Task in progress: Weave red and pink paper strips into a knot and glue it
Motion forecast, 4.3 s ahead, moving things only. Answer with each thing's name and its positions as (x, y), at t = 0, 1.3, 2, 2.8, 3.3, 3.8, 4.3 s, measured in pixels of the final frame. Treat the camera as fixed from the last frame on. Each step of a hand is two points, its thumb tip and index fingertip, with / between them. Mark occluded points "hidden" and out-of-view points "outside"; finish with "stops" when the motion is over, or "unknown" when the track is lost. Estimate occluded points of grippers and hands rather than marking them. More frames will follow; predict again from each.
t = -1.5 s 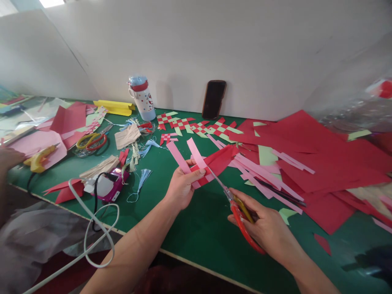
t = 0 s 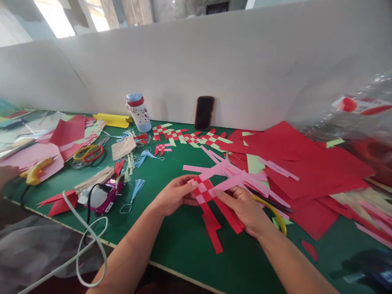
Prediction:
red and pink woven paper knot: (204, 189) (168, 165) (164, 164) (194, 182) (197, 181) (196, 185) (201, 189)
short red paper strip offcut: (213, 220) (213, 220) (195, 214) hidden hidden hidden hidden
left hand: (200, 184)/(203, 181) (162, 163)/(163, 164) (159, 163)/(159, 163) (190, 177)/(192, 177) (194, 176)/(196, 176) (204, 187)/(202, 185) (209, 190)/(206, 190)
right hand: (215, 191)/(210, 192) (198, 204)/(189, 199) (211, 215)/(204, 208) (246, 179)/(235, 177) (228, 192)/(217, 188) (215, 199)/(212, 203) (225, 191)/(223, 186)

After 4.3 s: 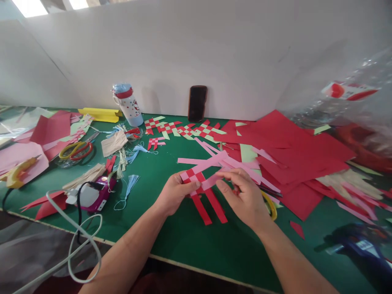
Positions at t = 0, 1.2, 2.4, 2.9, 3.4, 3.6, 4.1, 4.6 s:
red and pink woven paper knot: (195, 180) (197, 181) (198, 181) (190, 174) (172, 167) (181, 172) (189, 177) (183, 173)
left hand: (203, 181)/(201, 181) (206, 182)/(203, 180) (206, 181)/(203, 180) (198, 174)/(196, 171) (177, 163)/(174, 161) (187, 170)/(184, 168) (197, 177)/(195, 173) (191, 171)/(189, 169)
right hand: (219, 181)/(217, 176) (207, 188)/(214, 190) (211, 186)/(213, 194) (226, 177)/(223, 181) (247, 169)/(245, 172) (234, 173)/(230, 177) (217, 186)/(214, 189) (219, 184)/(214, 185)

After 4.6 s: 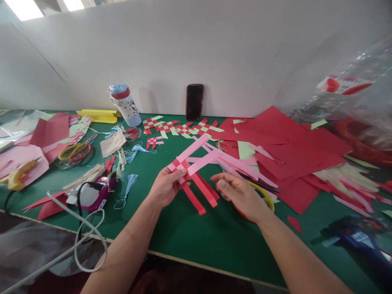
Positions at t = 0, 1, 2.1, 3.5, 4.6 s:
red and pink woven paper knot: (181, 171) (183, 173) (211, 201) (198, 192) (179, 177)
scissors with red and yellow handles: (258, 192) (258, 192) (258, 192) (258, 192) (255, 183)
left hand: (188, 169)/(186, 167) (184, 164)/(185, 166) (213, 203)/(219, 213) (201, 190)/(198, 194) (179, 164)/(179, 168)

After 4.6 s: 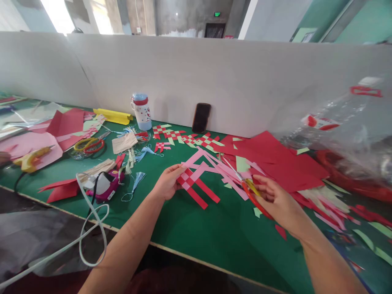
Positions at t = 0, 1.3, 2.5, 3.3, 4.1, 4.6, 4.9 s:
red and pink woven paper knot: (187, 177) (188, 177) (192, 182) (179, 168) (177, 168) (178, 170) (181, 174)
scissors with red and yellow handles: (250, 189) (222, 190) (221, 189) (227, 186) (222, 194) (223, 195) (225, 191)
left hand: (189, 166)/(187, 170) (189, 162)/(188, 166) (196, 168)/(196, 174) (185, 163)/(177, 156) (183, 166)/(178, 155) (183, 167)/(179, 155) (188, 175)/(185, 161)
right hand: (250, 191)/(252, 177) (216, 199)/(211, 184) (212, 193)/(210, 184) (220, 192)/(217, 184) (222, 203)/(212, 192) (222, 217)/(213, 192) (226, 200)/(214, 189)

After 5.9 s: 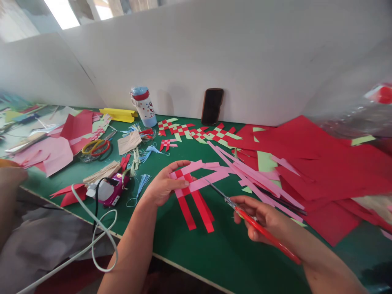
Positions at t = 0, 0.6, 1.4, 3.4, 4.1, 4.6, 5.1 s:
red and pink woven paper knot: (183, 181) (185, 182) (187, 189) (191, 186) (215, 195) (217, 189) (185, 159)
scissors with red and yellow handles: (239, 211) (241, 210) (243, 205) (249, 192) (255, 200) (262, 198) (246, 207)
left hand: (190, 182)/(188, 164) (191, 183)/(188, 164) (195, 177)/(190, 181) (197, 176)/(193, 173) (224, 194)/(216, 176) (220, 191)/(214, 177) (187, 158)/(187, 155)
right hand: (240, 226)/(227, 202) (238, 225)/(228, 202) (240, 218)/(234, 197) (243, 201)/(242, 186) (237, 205)/(241, 188) (248, 200)/(252, 185) (237, 219)/(235, 190)

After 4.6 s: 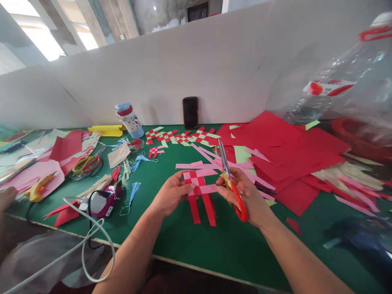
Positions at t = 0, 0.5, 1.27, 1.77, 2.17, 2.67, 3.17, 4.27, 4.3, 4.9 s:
red and pink woven paper knot: (195, 183) (166, 161) (174, 166) (175, 166) (176, 167) (173, 165) (181, 167) (181, 167) (180, 167) (166, 165)
scissors with red and yellow handles: (230, 183) (223, 194) (216, 202) (217, 202) (218, 202) (218, 203) (215, 202) (214, 205) (214, 205) (216, 215)
left hand: (196, 183)/(194, 173) (166, 160)/(168, 157) (173, 163)/(176, 162) (174, 164)/(177, 162) (175, 164)/(177, 162) (173, 162)/(175, 160) (179, 165)/(183, 162) (180, 165)/(183, 162) (179, 164)/(182, 162) (168, 161)/(168, 161)
right hand: (218, 186)/(224, 174) (216, 206)/(214, 182) (211, 215)/(207, 192) (211, 214)/(208, 191) (212, 214)/(208, 193) (214, 216)/(209, 196) (211, 215)/(206, 192) (217, 214)/(205, 201) (217, 214)/(205, 201) (228, 222)/(207, 209)

